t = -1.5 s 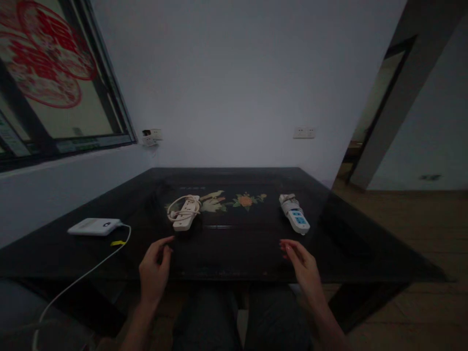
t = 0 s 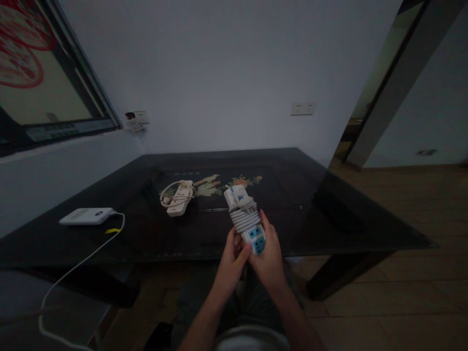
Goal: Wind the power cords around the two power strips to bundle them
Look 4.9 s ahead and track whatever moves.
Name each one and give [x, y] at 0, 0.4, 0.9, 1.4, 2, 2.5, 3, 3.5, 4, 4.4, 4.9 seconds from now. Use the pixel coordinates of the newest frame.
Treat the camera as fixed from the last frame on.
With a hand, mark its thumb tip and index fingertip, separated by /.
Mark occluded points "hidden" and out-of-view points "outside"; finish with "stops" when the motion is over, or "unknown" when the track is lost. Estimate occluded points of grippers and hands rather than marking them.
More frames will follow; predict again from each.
white power strip with blue sockets and cord: [245, 219] [235, 230] [253, 252] [252, 252] [254, 262] [266, 280] [239, 242] [237, 245] [265, 286] [254, 257] [227, 253]
left hand: [249, 238]/[242, 223] [239, 244]/[234, 228] [256, 271]/[249, 245] [252, 272]/[244, 239] [252, 283]/[249, 245] [249, 303]/[256, 258] [235, 264]/[226, 231] [232, 264]/[224, 231] [241, 322]/[243, 259] [242, 288]/[238, 241] [219, 273]/[216, 237]
right hand: [247, 241]/[261, 211] [252, 248]/[256, 217] [257, 241]/[254, 223] [264, 237]/[259, 224] [272, 231]/[263, 224] [274, 239]/[271, 240] [256, 254]/[248, 258] [272, 251]/[270, 255] [278, 265]/[267, 258] [234, 344]/[220, 315] [273, 294]/[262, 275]

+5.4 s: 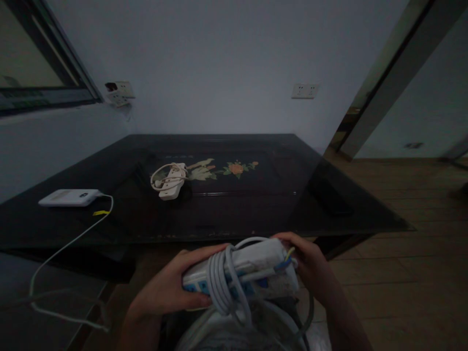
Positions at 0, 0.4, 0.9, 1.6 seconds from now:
white power strip with blue sockets and cord: [241, 274] [253, 225] [220, 227] [233, 201]
left hand: [213, 299]/[223, 246] [241, 246]/[237, 208] [211, 243]/[213, 210] [223, 226]/[219, 189]
right hand: [278, 246]/[270, 243] [223, 276]/[217, 265] [307, 237]/[298, 231] [295, 239]/[285, 238]

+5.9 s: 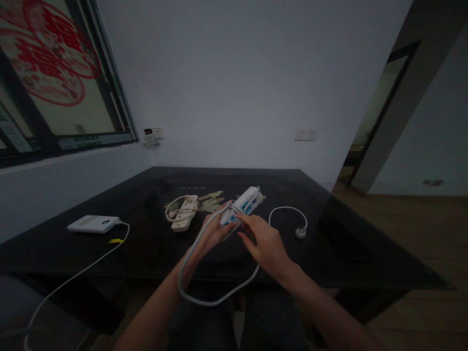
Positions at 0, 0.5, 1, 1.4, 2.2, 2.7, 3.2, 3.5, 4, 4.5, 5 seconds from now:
white power strip with blue sockets and cord: [241, 208] [242, 223] [231, 222] [229, 233] [219, 210] [231, 214] [231, 223] [235, 238] [218, 215] [225, 237] [233, 255]
left hand: [235, 221]/[233, 205] [230, 238]/[230, 216] [220, 237]/[220, 217] [214, 246]/[221, 223] [220, 220]/[214, 211] [231, 230]/[225, 217] [223, 239]/[221, 223] [219, 253]/[222, 232] [215, 229]/[216, 222] [222, 250]/[221, 242] [230, 271]/[226, 259]
right hand: [243, 231]/[235, 216] [264, 194]/[262, 199] [281, 192]/[277, 197] [283, 178]/[282, 181] [285, 202]/[281, 200] [233, 226]/[234, 232] [261, 209]/[258, 214] [263, 209]/[259, 209] [254, 227]/[251, 221] [293, 241]/[289, 234] [293, 255]/[288, 247]

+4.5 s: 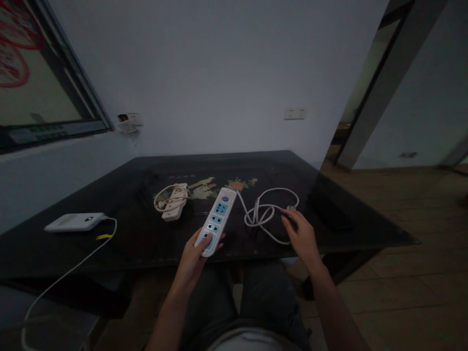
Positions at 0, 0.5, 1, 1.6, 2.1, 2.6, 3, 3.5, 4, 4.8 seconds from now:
white power strip with blue sockets and cord: [217, 221] [226, 237] [228, 239] [227, 247] [235, 256] [219, 259] [184, 241] [183, 237] [198, 240] [205, 242]
left hand: [215, 233]/[214, 226] [223, 252]/[220, 241] [225, 255]/[223, 242] [220, 247]/[227, 249] [230, 259]/[231, 249] [206, 266]/[221, 253] [169, 250]/[188, 227] [176, 246]/[183, 230] [197, 252]/[200, 240] [210, 252]/[208, 243]
right hand: [283, 218]/[279, 212] [283, 231]/[279, 224] [277, 233]/[275, 224] [271, 231]/[272, 223] [254, 223]/[264, 215] [270, 216]/[274, 210] [279, 218]/[283, 211] [276, 220]/[281, 212] [268, 223]/[272, 215] [260, 228]/[263, 219]

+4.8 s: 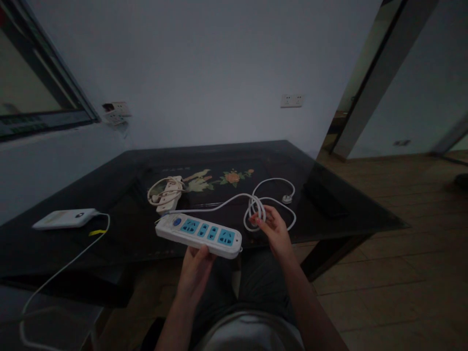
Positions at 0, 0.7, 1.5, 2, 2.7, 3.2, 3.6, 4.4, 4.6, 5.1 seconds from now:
white power strip with blue sockets and cord: [200, 234] [202, 234] [212, 232] [210, 236] [198, 234] [170, 232] [164, 231] [211, 228] [226, 223] [214, 213]
left hand: [205, 243]/[204, 235] [212, 241]/[206, 232] [206, 237]/[212, 226] [212, 241]/[214, 230] [204, 239]/[203, 227] [178, 238]/[177, 224] [170, 237]/[170, 222] [211, 231]/[209, 222] [227, 228]/[224, 221] [215, 221]/[216, 214]
right hand: [256, 218]/[259, 209] [253, 218]/[254, 210] [285, 185]/[288, 179] [270, 187]/[258, 183] [254, 195]/[252, 198] [256, 191]/[256, 192] [255, 203]/[255, 199] [247, 162]/[250, 165] [240, 163]/[241, 167] [225, 203]/[221, 201]

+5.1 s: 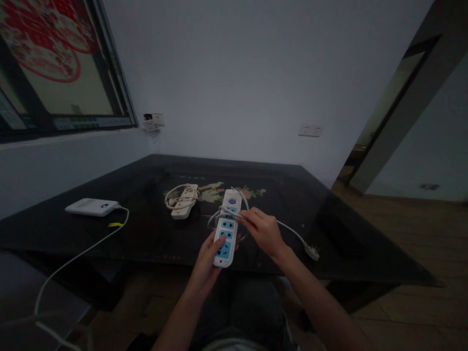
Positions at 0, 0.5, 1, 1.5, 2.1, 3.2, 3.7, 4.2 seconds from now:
white power strip with blue sockets and cord: [228, 226] [225, 228] [225, 229] [241, 241] [267, 287] [248, 256] [238, 249] [226, 242]
left hand: [228, 235]/[228, 227] [220, 233]/[224, 233] [219, 239]/[223, 231] [230, 260]/[229, 240] [243, 314]/[249, 273] [234, 282]/[235, 256] [228, 257]/[230, 245] [220, 247]/[224, 242]
right hand: [240, 219]/[236, 215] [242, 245]/[233, 241] [271, 240]/[264, 235] [296, 240]/[301, 241] [280, 232]/[286, 232] [269, 197]/[271, 198] [277, 207]/[279, 204] [255, 255]/[249, 246]

